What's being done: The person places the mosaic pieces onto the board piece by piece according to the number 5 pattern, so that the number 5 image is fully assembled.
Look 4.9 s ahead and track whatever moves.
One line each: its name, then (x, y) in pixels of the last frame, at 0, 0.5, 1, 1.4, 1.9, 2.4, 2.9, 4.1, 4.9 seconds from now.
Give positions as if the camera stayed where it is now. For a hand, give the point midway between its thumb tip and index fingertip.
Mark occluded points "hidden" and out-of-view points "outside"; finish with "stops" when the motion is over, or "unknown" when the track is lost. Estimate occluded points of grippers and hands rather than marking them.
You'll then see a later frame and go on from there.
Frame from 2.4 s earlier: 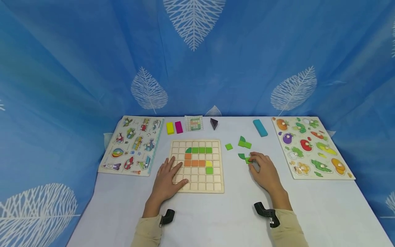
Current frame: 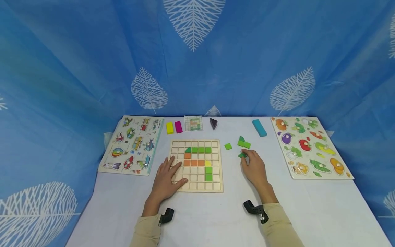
dark green quarter-circle mosaic tile: (242, 156) (241, 157) (218, 176) (210, 185) stops
light green square mosaic tile: (228, 147) (228, 147) (228, 147) (228, 147) (228, 147) (228, 147) (228, 147) (207, 173) (201, 186)
right hand: (244, 154) (240, 156) (217, 176) (208, 186) (207, 187) (209, 184) (230, 149) (209, 176) (202, 192)

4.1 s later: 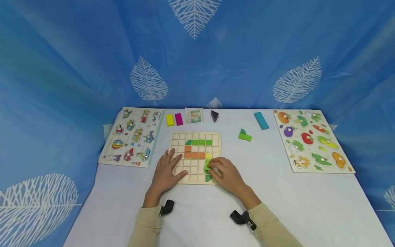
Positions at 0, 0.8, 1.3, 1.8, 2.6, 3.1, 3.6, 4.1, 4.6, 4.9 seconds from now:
light green square mosaic tile: (208, 167) (201, 179) stops
light green square mosaic tile: (249, 138) (249, 138) (249, 138) (249, 139) (212, 166) (191, 184) (193, 182) (193, 179) stops
right hand: (209, 170) (202, 185) (242, 148) (250, 138) (212, 167) (190, 188) (191, 185) (193, 183) stops

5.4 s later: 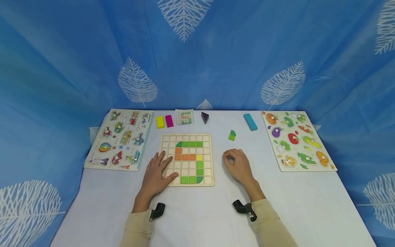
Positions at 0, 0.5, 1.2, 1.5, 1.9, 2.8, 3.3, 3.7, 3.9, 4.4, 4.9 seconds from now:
dark green quarter-circle mosaic tile: (233, 133) (233, 133) (240, 145) (238, 152) (237, 155) (242, 157) (201, 170) (176, 180) stops
right hand: (224, 157) (237, 132) (239, 144) (238, 152) (238, 155) (242, 157) (201, 170) (174, 181) (174, 181) (175, 181) (178, 182)

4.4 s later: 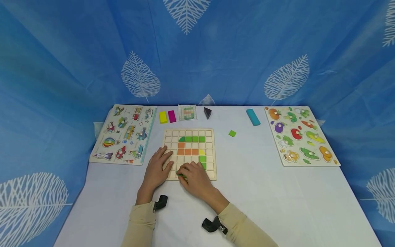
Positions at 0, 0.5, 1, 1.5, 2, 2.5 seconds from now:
light green square mosaic tile: (233, 134) (233, 134) (233, 134) (233, 134) (215, 145) (181, 165)
right hand: (178, 176) (181, 177) (224, 148) (235, 134) (215, 145) (181, 169)

